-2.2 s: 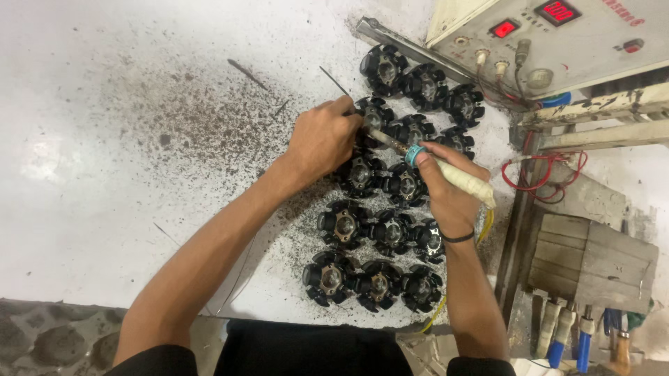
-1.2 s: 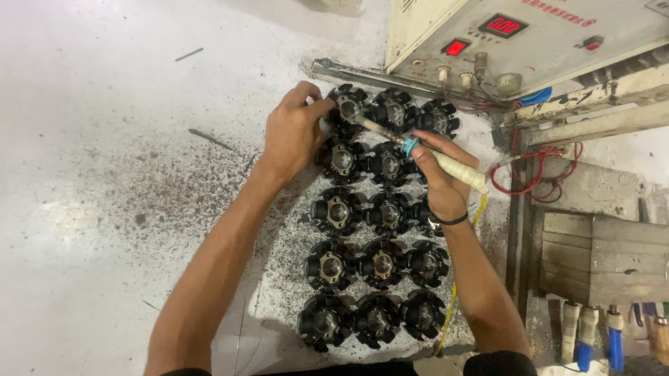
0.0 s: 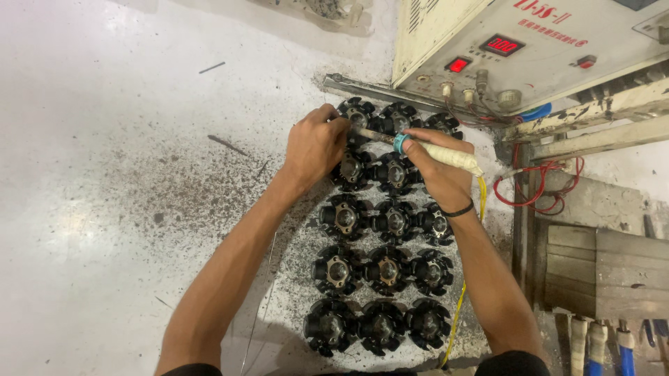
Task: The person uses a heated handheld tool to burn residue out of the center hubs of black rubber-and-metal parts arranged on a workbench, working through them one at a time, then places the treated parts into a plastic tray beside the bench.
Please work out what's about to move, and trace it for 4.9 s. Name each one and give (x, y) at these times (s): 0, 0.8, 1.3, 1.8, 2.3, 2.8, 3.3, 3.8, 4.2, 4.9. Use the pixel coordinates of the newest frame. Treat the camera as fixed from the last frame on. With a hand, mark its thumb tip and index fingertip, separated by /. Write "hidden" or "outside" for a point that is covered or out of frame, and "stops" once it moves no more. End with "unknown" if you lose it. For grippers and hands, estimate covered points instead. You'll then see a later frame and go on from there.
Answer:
soldering iron with teal collar: (407, 145) (417, 150) (435, 173) (611, 344) outside outside (559, 339) stops
cream-handled soldering iron with green cord: (579, 328) (579, 328) (579, 328) (579, 328) (579, 328) (579, 328) (579, 328) (576, 327) (586, 364) (474, 337)
long thin solder wire: (268, 266) (270, 262) (269, 251) (261, 263) outside outside outside hidden hidden hidden
left hand: (338, 128)/(347, 124) (335, 119)/(338, 117) (341, 129)/(340, 112) (321, 103)/(330, 101) outside outside outside outside outside (478, 375)/(487, 375)
right hand: (405, 143)/(405, 131) (420, 149)/(419, 135) (433, 175)/(441, 155) (607, 358)/(632, 357) outside outside (561, 370)/(548, 349) (583, 352)/(592, 352) outside outside

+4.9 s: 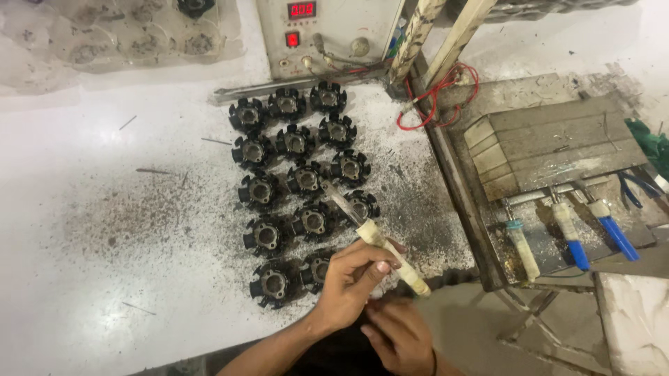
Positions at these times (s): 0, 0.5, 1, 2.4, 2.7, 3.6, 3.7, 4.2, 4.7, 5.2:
cream-handled soldering iron with green cord: (373, 236) (388, 221) (293, 112) (290, 119) (290, 118) (290, 116) (289, 116) (309, 138) (296, 157) (296, 157)
long thin solder wire: hidden hidden (209, 249) (217, 245) (218, 248) (220, 234) (222, 236) (201, 266) (199, 292) (197, 299)
left hand: (387, 267)/(396, 265) (271, 281)/(293, 273) (233, 120)/(229, 105) (232, 122)/(235, 119) (232, 128)/(235, 125) (230, 122)/(234, 123) (231, 124)/(234, 123) (231, 155)/(234, 145) (232, 162)/(237, 156) (231, 161)/(240, 153)
right hand: (366, 316)/(378, 294) (420, 259)/(400, 213) (297, 108)/(292, 101) (293, 111)/(292, 110) (294, 111)/(293, 108) (295, 109)/(292, 107) (295, 110)/(293, 108) (318, 127)/(315, 123) (302, 152)/(300, 147) (302, 151)/(299, 147)

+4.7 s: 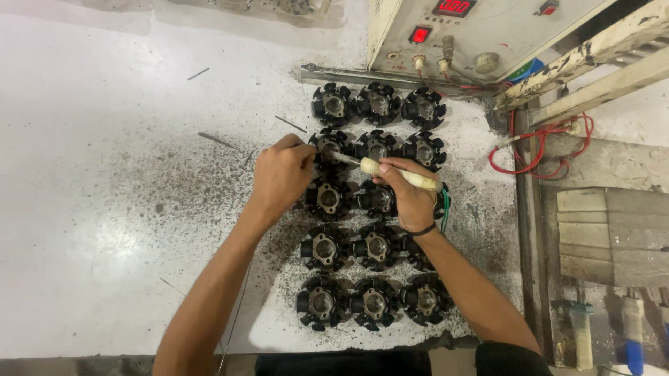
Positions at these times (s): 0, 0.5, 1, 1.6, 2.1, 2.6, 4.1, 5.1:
cream-handled soldering iron with green cord: (374, 168) (374, 168) (374, 168) (375, 167) (398, 211) (380, 224) (374, 226) (389, 273)
long thin solder wire: (244, 292) (239, 297) (240, 298) (241, 297) (228, 334) outside (215, 360) hidden
left hand: (307, 157)/(314, 152) (306, 155)/(317, 148) (307, 157)/(315, 152) (309, 153)/(314, 152) (297, 193)/(301, 190) (303, 196)/(312, 188) (307, 199)/(314, 196) (295, 253)/(301, 248)
right hand: (386, 168)/(383, 160) (386, 167)/(382, 160) (388, 167)/(383, 159) (387, 169)/(383, 161) (414, 209)/(409, 197) (395, 226)/(388, 218) (390, 229)/(385, 221) (410, 275)/(405, 266)

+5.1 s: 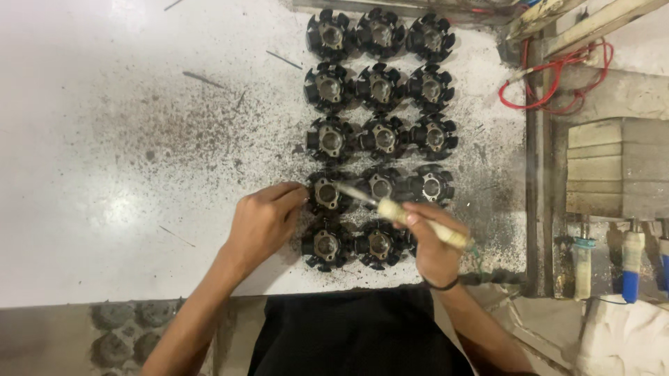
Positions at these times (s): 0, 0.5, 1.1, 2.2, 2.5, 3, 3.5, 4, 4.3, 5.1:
cream-handled soldering iron with green cord: (395, 212) (378, 222) (383, 214) (391, 272) (383, 274) (380, 275) (382, 273) (446, 261) (431, 280) (422, 286)
long thin solder wire: hidden hidden hidden (217, 314) (218, 319) hidden hidden hidden (273, 290) (275, 292)
left hand: (298, 195)/(304, 191) (306, 207)/(308, 198) (306, 208)/(310, 198) (291, 260)/(297, 252) (300, 261)/(305, 251) (304, 267)/(308, 248) (298, 268)/(306, 249) (275, 273)/(292, 255) (352, 252)/(367, 234) (353, 263)/(362, 244)
right hand: (417, 213)/(411, 204) (393, 229)/(389, 218) (398, 217)/(392, 209) (412, 277)/(405, 265) (402, 280)/(395, 269) (394, 286)/(389, 273) (402, 278)/(395, 267) (467, 272)/(459, 260) (454, 289)/(446, 277) (441, 296)/(435, 283)

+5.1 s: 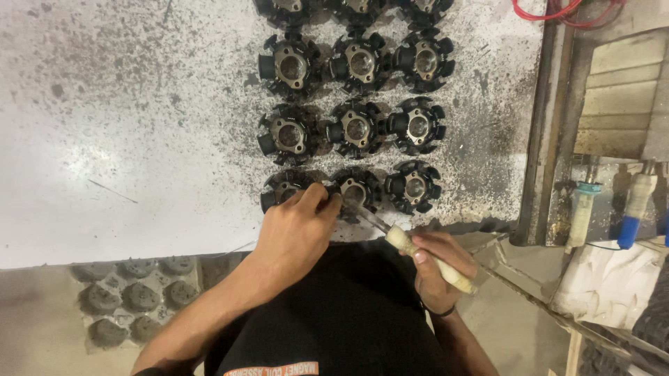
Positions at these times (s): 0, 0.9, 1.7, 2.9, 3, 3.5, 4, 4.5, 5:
cream-handled soldering iron with green cord: (401, 240) (407, 238) (411, 168) (415, 167) (451, 154) (417, 98) (417, 97) (421, 97) (447, 93)
long thin solder wire: (232, 253) (250, 250) hidden hidden hidden (246, 235) (248, 234) (251, 237) (255, 232)
left hand: (324, 218)/(334, 196) (326, 217)/(335, 195) (327, 148)/(337, 137) (326, 138)/(335, 128) (315, 139)/(329, 127) (322, 66)/(339, 52) (333, 77)/(340, 72) (334, 73)/(341, 68) (337, 66)/(341, 61)
right hand: (422, 250)/(417, 237) (429, 251)/(425, 237) (431, 177)/(428, 167) (441, 173)/(438, 163) (477, 167)/(476, 157) (436, 105)/(433, 96) (440, 101)/(435, 93) (440, 104)/(435, 94) (467, 92)/(464, 81)

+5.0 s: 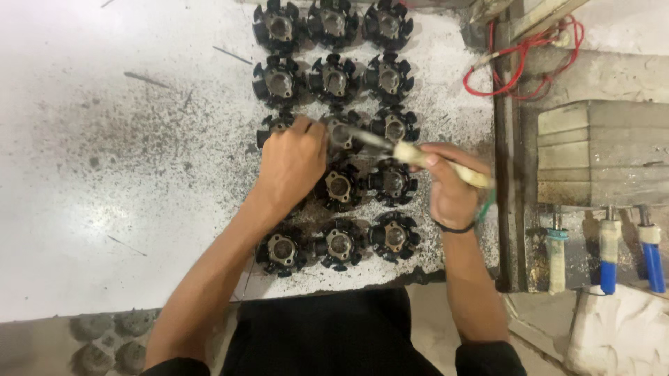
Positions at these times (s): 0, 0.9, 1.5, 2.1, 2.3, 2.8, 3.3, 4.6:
cream-handled soldering iron with green cord: (411, 156) (380, 108) (378, 108) (379, 106) (378, 107) (383, 32) (378, 44) (380, 45)
long thin solder wire: (248, 280) (239, 255) (245, 233) (254, 207) (253, 209) (235, 163) (240, 192) (250, 180)
left hand: (320, 137)/(323, 133) (315, 81)/(314, 82) (311, 83)/(316, 82) (311, 83)/(316, 80) (313, 81)/(317, 78) outside (304, 25)/(312, 14) (312, 21)/(316, 24)
right hand: (427, 155)/(423, 146) (395, 109)/(391, 103) (393, 110)/(390, 103) (393, 110)/(390, 102) (391, 111)/(388, 103) (398, 35)/(395, 27) (394, 44)/(390, 37) (393, 45)/(391, 37)

